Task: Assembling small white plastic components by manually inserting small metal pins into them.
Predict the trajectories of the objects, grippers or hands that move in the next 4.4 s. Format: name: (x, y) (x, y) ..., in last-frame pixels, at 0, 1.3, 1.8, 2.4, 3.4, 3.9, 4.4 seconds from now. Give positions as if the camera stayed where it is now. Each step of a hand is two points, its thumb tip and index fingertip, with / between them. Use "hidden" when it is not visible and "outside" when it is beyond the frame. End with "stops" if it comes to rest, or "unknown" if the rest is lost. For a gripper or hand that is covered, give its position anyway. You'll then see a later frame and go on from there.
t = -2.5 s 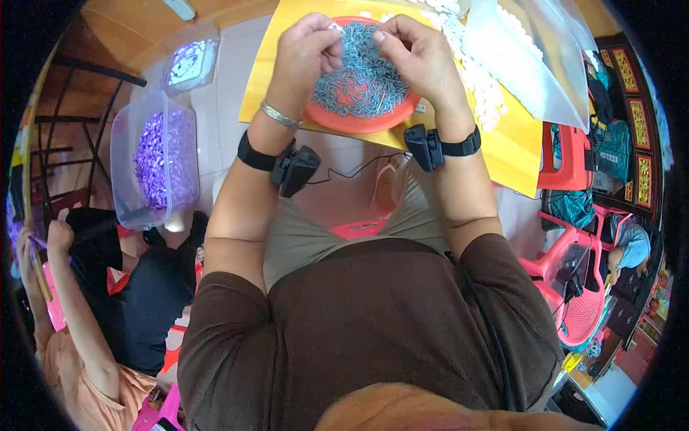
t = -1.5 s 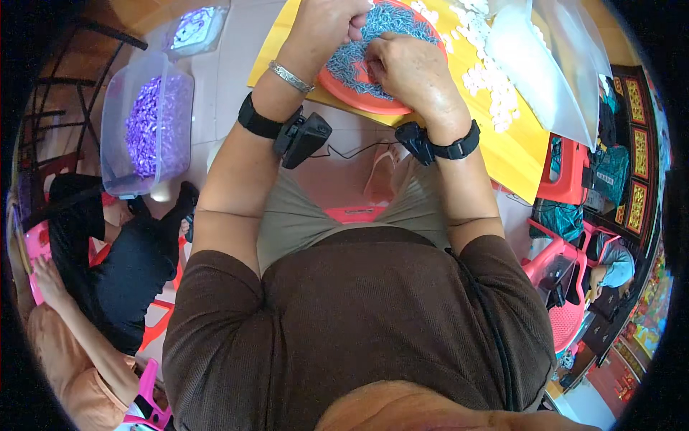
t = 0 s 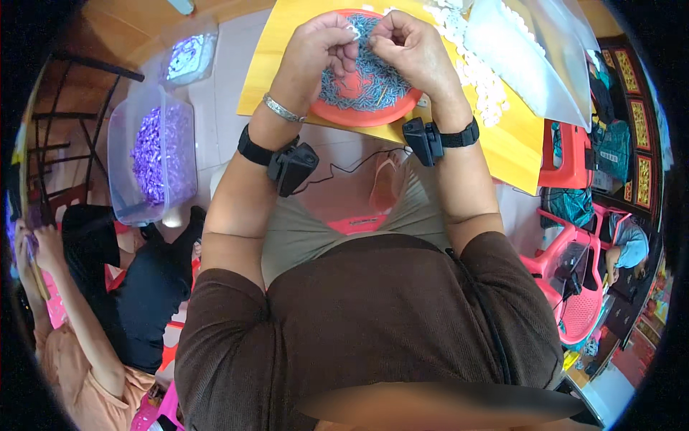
small white two-hole plastic insert: (353, 31) (366, 39) (366, 41) (363, 43) (359, 45) (341, 26) (345, 30)
left hand: (349, 31)/(353, 38) (365, 47)/(360, 52) (362, 43)/(360, 48) (362, 49)/(360, 55) (356, 48)/(355, 53) (340, 27)/(342, 36) (343, 29)/(344, 39)
right hand: (373, 41)/(377, 41) (373, 34)/(374, 43) (374, 30)/(377, 44) (367, 42)/(376, 50) (371, 41)/(374, 44) (474, 34)/(477, 34) (456, 52)/(457, 50)

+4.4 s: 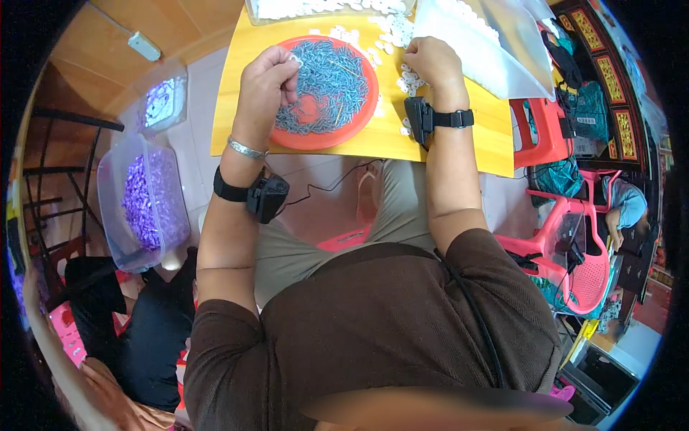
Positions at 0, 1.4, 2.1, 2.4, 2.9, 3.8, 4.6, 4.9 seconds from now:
small white two-hole plastic insert: (295, 60) (331, 69) (328, 71) (331, 73) (326, 72) hidden hidden hidden
white oval plastic shell: hidden (349, 52) (336, 58) (331, 63) (325, 65) (323, 69) (317, 68) (313, 63)
left hand: (293, 60)/(295, 70) (322, 68)/(326, 77) (322, 70)/(325, 77) (325, 72)/(326, 78) (319, 69)/(324, 76) (311, 63)/(326, 75) (306, 64)/(321, 75) (298, 59)/(313, 68)
right hand: (409, 56)/(410, 54) (358, 53)/(352, 44) (346, 59)/(339, 48) (342, 67)/(334, 56) (332, 75)/(326, 60) (318, 78)/(318, 62) (315, 85)/(312, 58) (320, 77)/(320, 55)

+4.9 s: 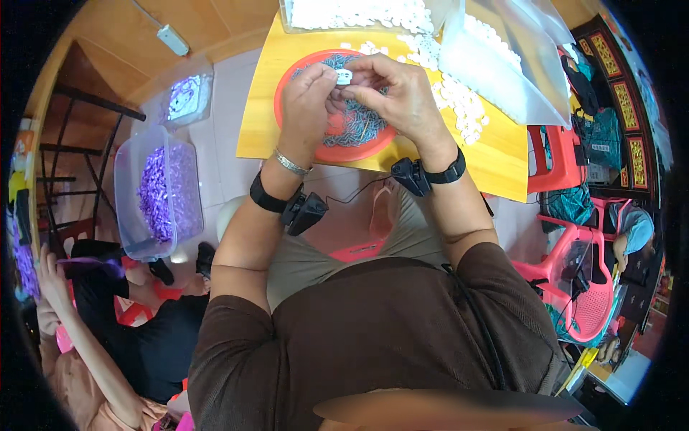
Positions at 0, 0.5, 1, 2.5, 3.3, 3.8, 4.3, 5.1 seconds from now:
right hand: (349, 91)/(350, 69) (352, 90)/(349, 75) (346, 91)/(352, 76) (550, 42)/(553, 44) (578, 84)/(581, 81) (566, 26)/(573, 18) (450, 125)/(453, 117) (438, 122)/(442, 116)

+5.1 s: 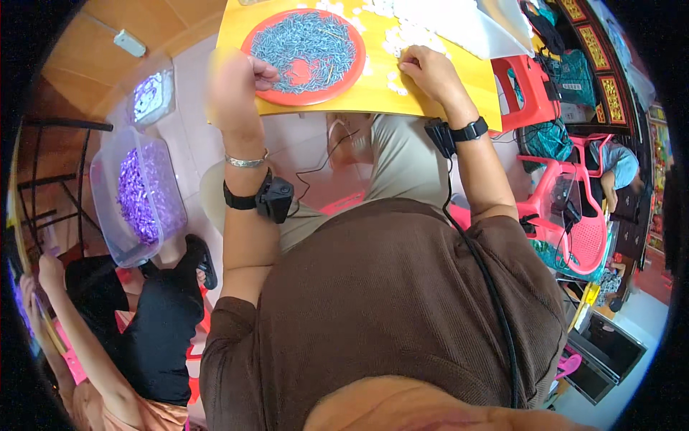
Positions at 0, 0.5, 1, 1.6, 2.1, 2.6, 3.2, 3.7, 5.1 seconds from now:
red plate of metal pins: (304, 57) (302, 57) (290, 60) stops
small white two-hole plastic insert: hidden hidden hidden hidden hidden hidden hidden (276, 56) (252, 57)
left hand: (244, 59)/(260, 65) (231, 64)/(238, 66) (219, 64)/(232, 63) (220, 66)/(235, 65) (221, 67)/(232, 66) (214, 64)/(226, 64) (254, 49)/(274, 46) (268, 55)/(278, 63) (249, 58)/(261, 68)
right hand: (404, 64)/(407, 59) (385, 65)/(387, 56) (366, 52)/(362, 44) (357, 21)/(359, 16) (386, 22)/(388, 18) (379, 30)/(380, 26) (265, 42)/(262, 37) (285, 52)/(283, 50) (307, 60)/(304, 59)

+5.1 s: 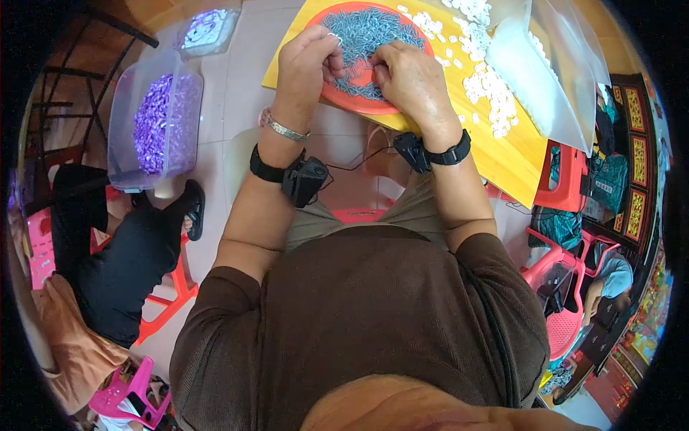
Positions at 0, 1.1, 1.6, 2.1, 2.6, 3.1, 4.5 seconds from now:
small white two-hole plastic insert: (335, 38) (374, 58) (374, 59) (369, 57) (370, 58) (369, 60) (365, 55)
left hand: (331, 38)/(339, 53) (371, 62)/(366, 73) (371, 62)/(369, 75) (368, 64)/(362, 70) (369, 63)/(363, 72) (370, 65)/(361, 71) (358, 57)/(366, 68)
right hand: (384, 65)/(382, 62) (388, 50)/(384, 56) (386, 50)/(386, 56) (375, 52)/(379, 57) (380, 49)/(378, 56) (379, 55)/(386, 62) (440, 50)/(438, 39)

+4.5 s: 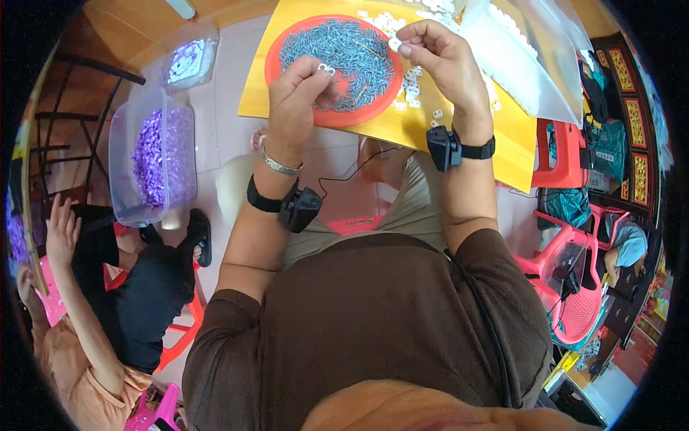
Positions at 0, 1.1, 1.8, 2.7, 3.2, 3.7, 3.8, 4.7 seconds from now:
white oval plastic shell: (395, 44) (346, 67) (340, 72) (341, 61) (343, 58) stops
left hand: (320, 72)/(330, 81) (326, 70)/(340, 78) (327, 72)/(340, 82) (319, 67)/(334, 78) (332, 72)/(337, 85) stops
right hand: (402, 47)/(399, 37) (352, 73)/(340, 58) (348, 71)/(344, 70) (352, 63)/(347, 57) (355, 57)/(348, 50) stops

